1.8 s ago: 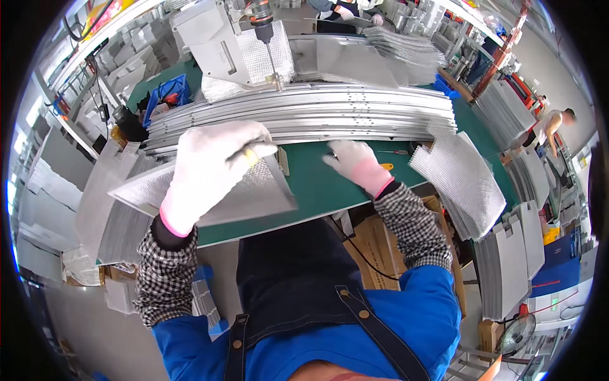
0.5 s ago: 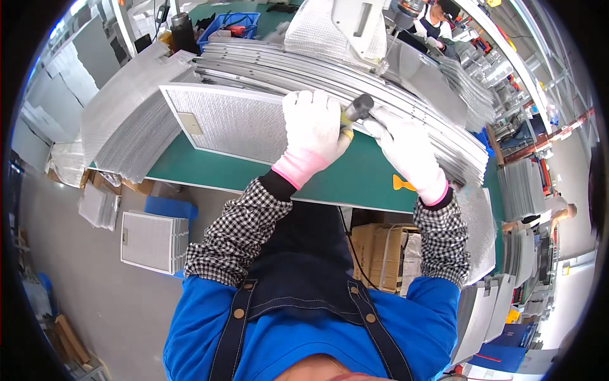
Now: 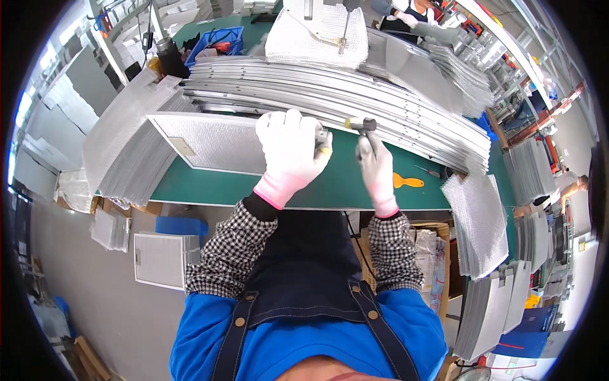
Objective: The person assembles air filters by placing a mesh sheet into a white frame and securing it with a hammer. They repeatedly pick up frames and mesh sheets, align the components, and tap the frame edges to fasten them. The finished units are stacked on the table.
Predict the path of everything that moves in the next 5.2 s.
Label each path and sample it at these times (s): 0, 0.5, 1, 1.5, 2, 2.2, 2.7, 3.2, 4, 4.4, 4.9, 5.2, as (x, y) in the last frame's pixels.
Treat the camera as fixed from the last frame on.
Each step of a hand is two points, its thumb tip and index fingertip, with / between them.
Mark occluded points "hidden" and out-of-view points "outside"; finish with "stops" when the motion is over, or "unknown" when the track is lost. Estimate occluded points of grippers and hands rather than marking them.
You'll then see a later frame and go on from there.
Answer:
framed metal mesh filter: (228, 143) (239, 142) (249, 136) (250, 133) (246, 139) (226, 147) (254, 185) (315, 205) (298, 220) (316, 203) (226, 186) (75, 250)
small hammer with black handle: (367, 139) (383, 176) stops
orange power screwdriver with gray screw feeder: (319, 11) (319, 11) (338, 48) (415, 77) (398, 81) (417, 71) (362, 82) (316, 86) (363, 140) (297, 92) (341, 14) (341, 14)
left hand: (323, 137)/(315, 131) (338, 154)/(329, 144) (344, 139)/(342, 121) (341, 144)/(339, 136) (345, 155)/(336, 138) (297, 171)/(262, 138) (168, 159)/(180, 151) (298, 174)/(290, 162) (302, 193)/(307, 183) (284, 175)/(272, 152) (177, 218)/(181, 214) (99, 293)/(97, 284)
right hand: (360, 142)/(358, 133) (387, 0)/outside outside outside outside/(366, 1) outside outside outside (336, 23)/(328, 23) (343, 13)/(346, 0) (426, 55)/(436, 46) (448, 109)/(459, 108)

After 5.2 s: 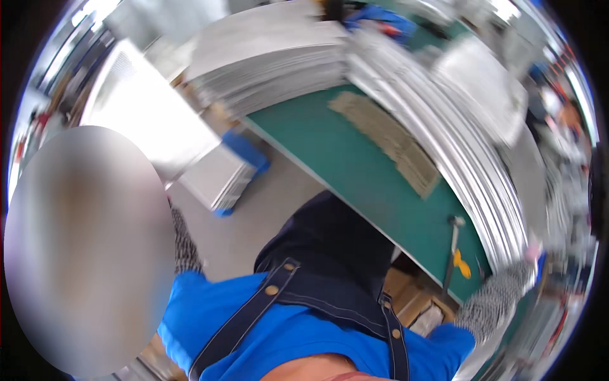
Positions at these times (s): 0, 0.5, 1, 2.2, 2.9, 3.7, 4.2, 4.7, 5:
framed metal mesh filter: (147, 112) (215, 162) (228, 171) stops
notched mesh sheet stack: hidden hidden hidden (250, 39) outside (408, 214) (399, 228) stops
thin metal mesh sheet: hidden (551, 211) (561, 182) (557, 225) (529, 247) (437, 235) (402, 236) hidden hidden
left hand: (144, 159)/(149, 151) (198, 185)/(202, 191) (204, 133)/(192, 129) (339, 49)/(340, 28) outside (403, 126)/(421, 138) (404, 130)/(429, 149) (400, 135)/(422, 148) (400, 138)/(421, 150)
right hand: (537, 240)/(543, 246) (558, 246)/(565, 252) (537, 239)/(545, 247) (547, 275)/(556, 265) (525, 319)/(534, 303) (455, 270)/(460, 257) (424, 264)/(424, 251) (524, 122)/(528, 124) (521, 110)/(526, 113)

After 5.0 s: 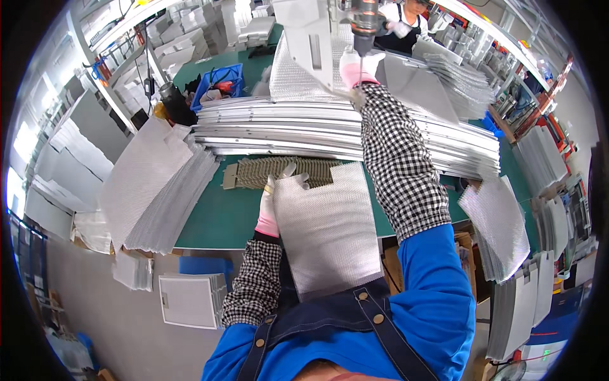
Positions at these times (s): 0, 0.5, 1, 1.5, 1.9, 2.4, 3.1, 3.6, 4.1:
shiny metal mesh sheet: (304, 76) (319, 59) (300, 58) (326, 225) (328, 236) hidden hidden hidden hidden
fine gray mesh sheet: hidden hidden hidden hidden hidden (419, 89) (404, 161) (331, 237) hidden
left hand: (268, 176)/(294, 167) (271, 174)/(298, 166) (267, 176)/(294, 167) (260, 173)/(295, 167) (256, 174)/(296, 165) (256, 177)/(291, 168) stops
right hand: (343, 56)/(349, 54) (372, 50)/(372, 42) (371, 53)/(371, 40) (371, 234)/(366, 219) (375, 242)/(371, 226) (450, 123)/(457, 118) (437, 188)/(442, 175) (378, 247)/(372, 234) (436, 228)/(444, 212)

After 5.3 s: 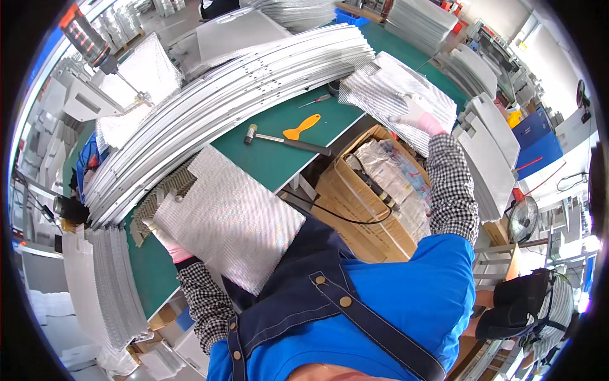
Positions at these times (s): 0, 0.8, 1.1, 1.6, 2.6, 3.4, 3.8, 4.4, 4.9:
notched mesh sheet stack: hidden (233, 217) (230, 221) (230, 224) (190, 237) (233, 257) (236, 243) (236, 240) (239, 239)
coarse metal mesh sheet: (395, 95) (399, 94) (427, 46) (227, 226) hidden hidden hidden hidden hidden
small olive latch plate: hidden hidden hidden hidden hidden (211, 158) (237, 133) (204, 187) (205, 191)
right hand: (394, 122)/(398, 92) (404, 107)/(400, 89) (456, 55)/(461, 44) (254, 177)/(246, 171) (250, 216)/(243, 199) (223, 173)/(198, 146) (233, 138)/(233, 126) (210, 178)/(210, 175) (209, 186)/(208, 181)

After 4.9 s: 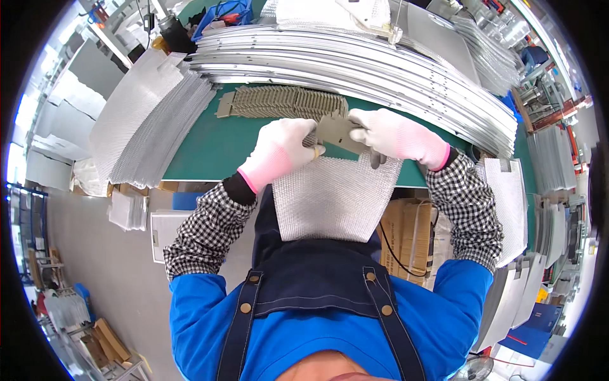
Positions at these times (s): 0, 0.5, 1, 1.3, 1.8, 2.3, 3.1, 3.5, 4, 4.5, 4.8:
notched mesh sheet stack: (331, 195) (333, 193) (338, 195) (341, 194) (325, 180) (330, 179) (333, 190) (332, 194) stops
small olive latch plate: (341, 133) (337, 141) (344, 144) (353, 146) (312, 128) (320, 134) (343, 146) (351, 159) (346, 165) (341, 167) (341, 168)
long aluminum frame strip: hidden hidden hidden hidden (394, 86) (435, 68) (295, 133) (308, 144) (318, 151) (324, 151) (334, 152)
left hand: (320, 152)/(313, 134) (314, 142)/(319, 123) (322, 143)/(324, 124) (343, 156)/(347, 123) (277, 120)/(279, 106) (274, 126)/(275, 119) (295, 144)/(293, 136) (297, 154)/(294, 139) (296, 164)/(294, 142) (285, 165)/(279, 142) (280, 166)/(272, 143)
right hand: (356, 135)/(351, 129) (355, 141)/(341, 121) (369, 151)/(366, 139) (370, 152)/(363, 140) (382, 100)/(380, 85) (437, 69)/(434, 59) (322, 135)/(321, 126) (338, 152)/(338, 140) (345, 159)/(349, 150) (366, 160)/(360, 146) (412, 161)/(412, 156)

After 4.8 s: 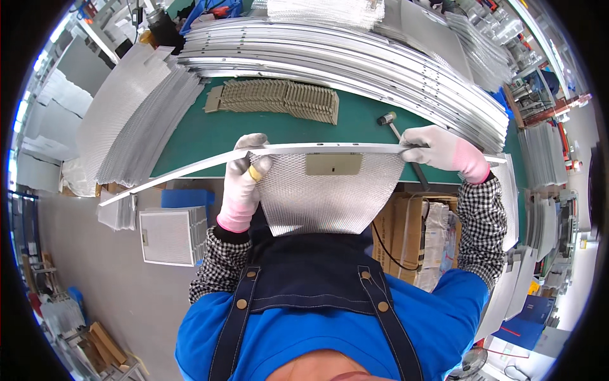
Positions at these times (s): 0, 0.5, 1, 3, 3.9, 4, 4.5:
notched mesh sheet stack: (325, 192) (324, 188) (300, 184) (344, 144) (410, 124) (439, 113) (317, 202)
small olive latch plate: (333, 164) (334, 156) (284, 159) (374, 81) (505, 85) (548, 72) hidden
long aluminum frame strip: (325, 148) (328, 143) (292, 142) (377, 69) (516, 73) (564, 69) (237, 173)
left hand: (270, 163)/(261, 138) (262, 176)/(256, 145) (240, 160)/(230, 159) (283, 141)/(284, 137) (307, 175)/(296, 137) (327, 174)/(306, 123) (265, 225)/(279, 215)
right hand: (405, 157)/(405, 152) (394, 159)/(398, 147) (352, 148)/(357, 139) (394, 178)/(387, 167) (447, 186)/(444, 169) (472, 178)/(472, 160) (358, 174)/(354, 166)

